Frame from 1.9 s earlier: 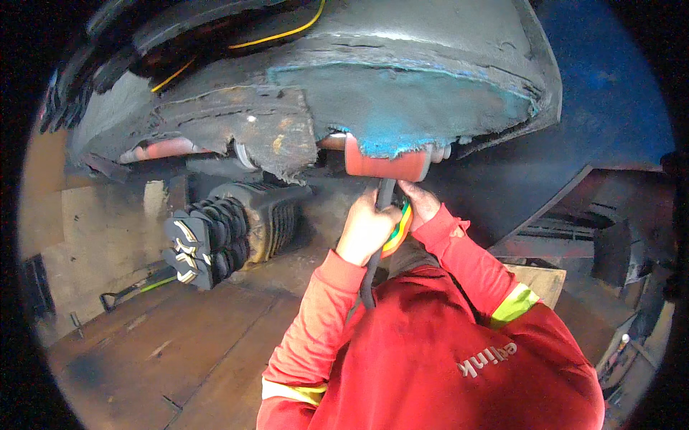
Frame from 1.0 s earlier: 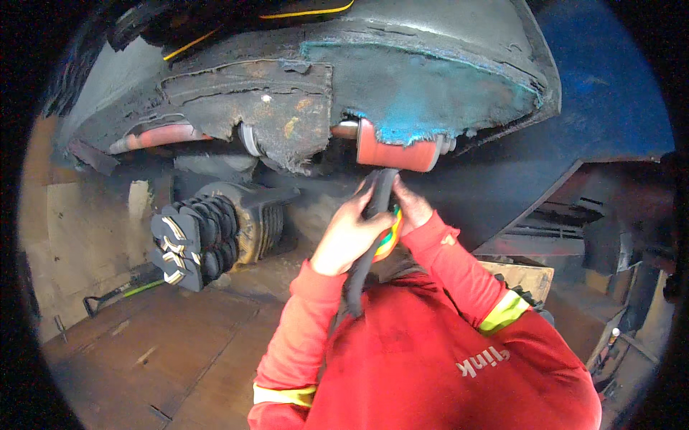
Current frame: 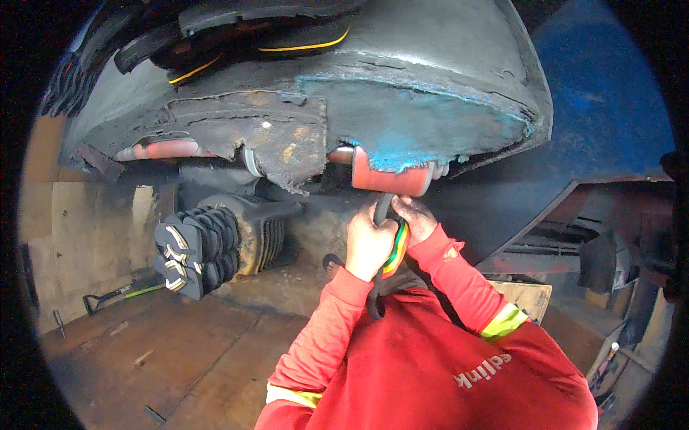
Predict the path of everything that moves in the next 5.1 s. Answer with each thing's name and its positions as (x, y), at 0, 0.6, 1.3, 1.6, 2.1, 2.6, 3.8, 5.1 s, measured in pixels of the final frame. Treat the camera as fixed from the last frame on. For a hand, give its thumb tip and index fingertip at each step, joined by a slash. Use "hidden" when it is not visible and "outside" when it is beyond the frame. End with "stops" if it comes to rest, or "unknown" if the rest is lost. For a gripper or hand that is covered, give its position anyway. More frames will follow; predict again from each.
black flip-flop with red, yellow and green straps: (388, 242) (385, 249) (382, 246) (376, 274) (374, 275) (405, 280) (372, 246) (371, 225)
left hand: (387, 226)/(389, 206) (383, 251)/(380, 224) (381, 261)/(370, 221) (359, 268)/(361, 234) (379, 264)/(379, 243) (397, 290)/(398, 245) (379, 220)/(358, 228) (386, 222)/(366, 214)
right hand: (391, 203)/(382, 198) (386, 225)/(385, 199) (382, 233)/(393, 198) (369, 265)/(391, 220) (355, 297)/(395, 231) (366, 308)/(450, 275) (358, 271)/(366, 215) (353, 253)/(370, 207)

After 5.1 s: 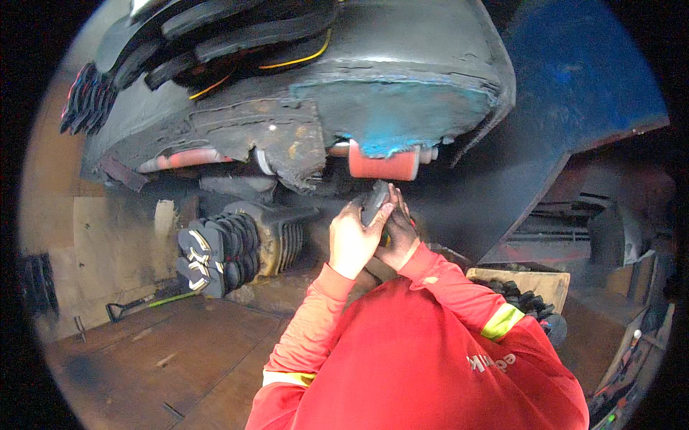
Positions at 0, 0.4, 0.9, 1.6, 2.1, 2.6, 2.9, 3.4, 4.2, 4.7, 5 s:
black flip-flop with red, yellow and green straps: (376, 215) (381, 218) (381, 215) (378, 218) (382, 216) (368, 213) (373, 210) (373, 211) (340, 245) (323, 272) (227, 68)
left hand: (387, 209)/(370, 205) (389, 202)/(366, 215) (391, 198)/(373, 208) (390, 198)/(364, 213) (392, 195)/(371, 208) (384, 205)/(363, 211) (389, 203)/(365, 213) (387, 202)/(365, 210) (311, 239)/(293, 224) (235, 281)/(220, 233) (102, 224)/(93, 174)
right hand: (363, 243)/(374, 199) (368, 257)/(372, 215) (372, 249)/(379, 199) (364, 247)/(370, 213) (367, 251)/(373, 214) (361, 242)/(371, 200) (365, 243)/(369, 202) (364, 247)/(371, 205) (384, 290)/(377, 247) (344, 266)/(352, 251) unknown

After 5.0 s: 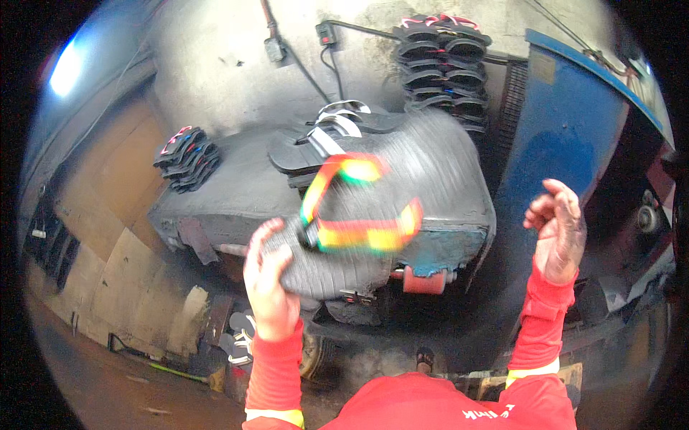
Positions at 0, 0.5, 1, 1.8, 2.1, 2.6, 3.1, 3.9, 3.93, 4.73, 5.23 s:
black flip-flop with red, yellow and green straps: (371, 210) (356, 129) (337, 124) (358, 130) (359, 128) (359, 128) hidden hidden hidden hidden hidden
black flip-flop with red, yellow and green straps: (554, 389) (554, 389) (536, 409) (536, 420) (546, 417) (460, 363) (422, 333) (407, 324) stops
left hand: (286, 251)/(282, 223) (327, 146)/(331, 146) (309, 139)/(309, 129) (313, 146)/(321, 145) (376, 263)/(383, 254) (440, 366)/(448, 341) (418, 339)/(413, 326) (414, 310)/(405, 315) (414, 310)/(405, 316) (411, 322)/(403, 318) (413, 324)/(409, 318)
right hand: (553, 197)/(537, 185) (572, 348)/(569, 342) (559, 397)/(571, 396) outside (565, 427)/(574, 418) (454, 371)/(450, 361) (408, 351)/(414, 319) (396, 340)/(405, 309) (395, 341)/(405, 310) (400, 342)/(404, 314) (402, 343)/(403, 322)

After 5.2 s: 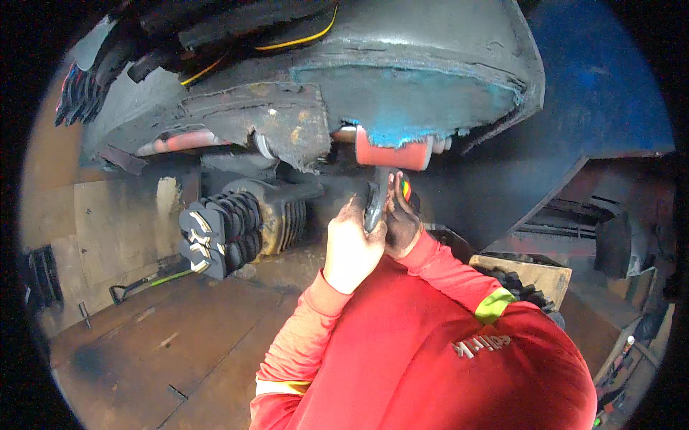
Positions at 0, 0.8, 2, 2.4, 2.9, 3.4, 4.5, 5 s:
black flip-flop with red, yellow and green straps: (380, 198) (368, 214) (377, 202) (382, 212) (370, 216) (377, 210) stops
left hand: (378, 215)/(373, 203) (365, 240)/(348, 203) (378, 221)/(369, 181) (380, 230)/(368, 188) (384, 249)/(359, 206) (385, 245)/(374, 196) (393, 249)/(372, 201) (382, 243)/(373, 202)
right hand: (371, 225)/(369, 197) (388, 181)/(371, 178) (400, 184)/(378, 187) (402, 188)/(385, 189) (388, 184)/(379, 184) (396, 187)/(380, 188) stops

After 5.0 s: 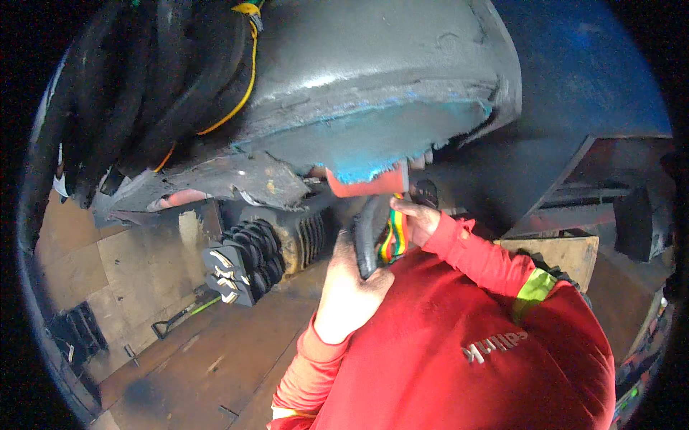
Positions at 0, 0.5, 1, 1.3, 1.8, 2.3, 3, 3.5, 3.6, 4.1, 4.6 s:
black flip-flop with red, yellow and green straps: (372, 232) (376, 219) (366, 234) (362, 240) (363, 235) (364, 231) (363, 255) (372, 235) (371, 244) (387, 235) (388, 224)
left hand: (378, 271)/(364, 230) (383, 253)/(377, 215) (380, 279)/(360, 238) (373, 289)/(350, 247) (367, 283)/(353, 242) (367, 279)/(354, 235) (369, 311)/(352, 285) (380, 219)/(372, 196) (376, 220)/(374, 204) (386, 218)/(380, 197) (395, 209)/(384, 183)
right hand: (391, 202)/(382, 201) (395, 194)/(381, 200) (383, 203)/(381, 198) (379, 209)/(375, 199) (379, 205)/(374, 198) (381, 195)/(377, 194) (360, 266)/(396, 189) (371, 265)/(363, 203) (371, 264)/(362, 206) (388, 252)/(372, 207) (388, 232)/(380, 187)

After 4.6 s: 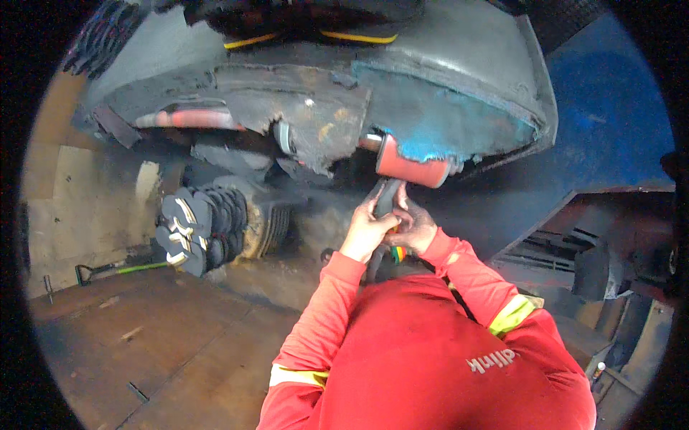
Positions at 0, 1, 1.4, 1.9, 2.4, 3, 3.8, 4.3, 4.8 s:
black flip-flop with red, yellow and green straps: (385, 224) (393, 224) (397, 225) (395, 222) (383, 224) (396, 219) (386, 216) (386, 212) (398, 207)
left hand: (401, 210)/(393, 186) (404, 192)/(393, 195) (401, 199)/(390, 188) (404, 195)/(393, 188) (393, 204)/(376, 206) (405, 206)/(391, 194) (398, 201)/(381, 205) (401, 207)/(386, 203) (410, 198)/(390, 204)
right hand: (383, 232)/(386, 189) (392, 242)/(387, 200) (389, 246)/(390, 203) (389, 238)/(390, 199) (375, 249)/(379, 213) (391, 233)/(397, 208) (371, 251)/(378, 218) (379, 231)/(385, 207) (385, 227)/(391, 205)

